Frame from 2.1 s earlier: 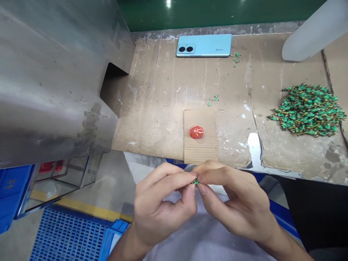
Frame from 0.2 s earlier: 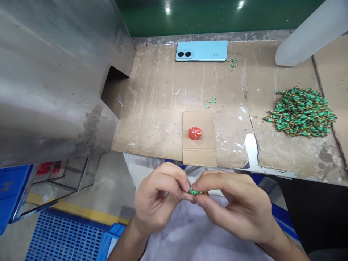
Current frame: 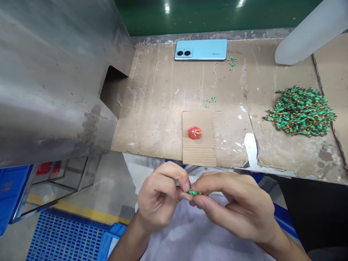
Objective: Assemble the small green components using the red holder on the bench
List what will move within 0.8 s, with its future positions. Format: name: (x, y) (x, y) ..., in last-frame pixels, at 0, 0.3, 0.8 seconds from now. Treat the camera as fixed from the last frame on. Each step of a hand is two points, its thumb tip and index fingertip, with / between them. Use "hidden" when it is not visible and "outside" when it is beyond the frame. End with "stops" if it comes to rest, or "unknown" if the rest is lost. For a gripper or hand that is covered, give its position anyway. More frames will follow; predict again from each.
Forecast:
small green and gold component: (193, 192) (192, 191) (198, 201)
left hand: (194, 194)/(176, 205) (190, 188)/(169, 204) (202, 209)/(172, 207)
right hand: (194, 196)/(192, 198) (192, 195)/(192, 198) (193, 208)/(193, 207)

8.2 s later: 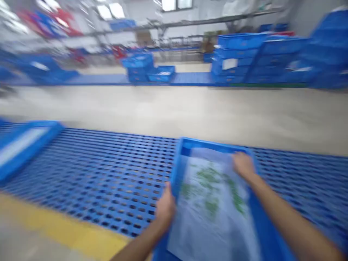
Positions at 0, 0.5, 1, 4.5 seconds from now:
bunch of small green parts: (211, 188) (229, 202) (253, 218) outside

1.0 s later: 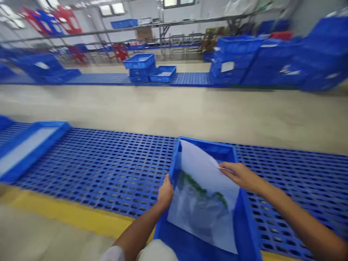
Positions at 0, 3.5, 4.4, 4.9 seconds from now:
blue plastic tray: (207, 207) (207, 206) (207, 195) (206, 196)
white paper sheet: (206, 197) hidden (211, 178) (210, 181)
bunch of small green parts: (201, 190) (194, 250) stops
left hand: (174, 185)/(170, 179) (177, 181)/(173, 171) (189, 220)/(188, 215) (177, 212)/(175, 198)

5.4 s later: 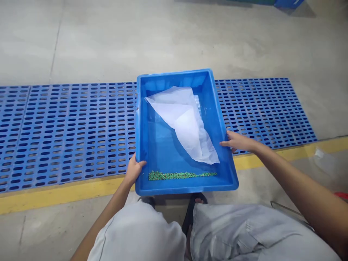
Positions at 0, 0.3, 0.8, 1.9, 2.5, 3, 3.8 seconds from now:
bunch of small green parts: (175, 175) (180, 177) (160, 174) (152, 166) (154, 167) (164, 174) (160, 174)
left hand: (146, 155)/(144, 152) (159, 158)/(158, 145) (172, 157)/(174, 150) (166, 180)/(169, 176) (163, 182)/(166, 177) (164, 180)/(162, 177) (172, 173)/(167, 174)
right hand: (217, 142)/(217, 138) (218, 137)/(221, 131) (219, 136)/(220, 132) (189, 151)/(188, 146) (190, 146)/(189, 142) (189, 146)/(188, 142) (183, 147)/(182, 143)

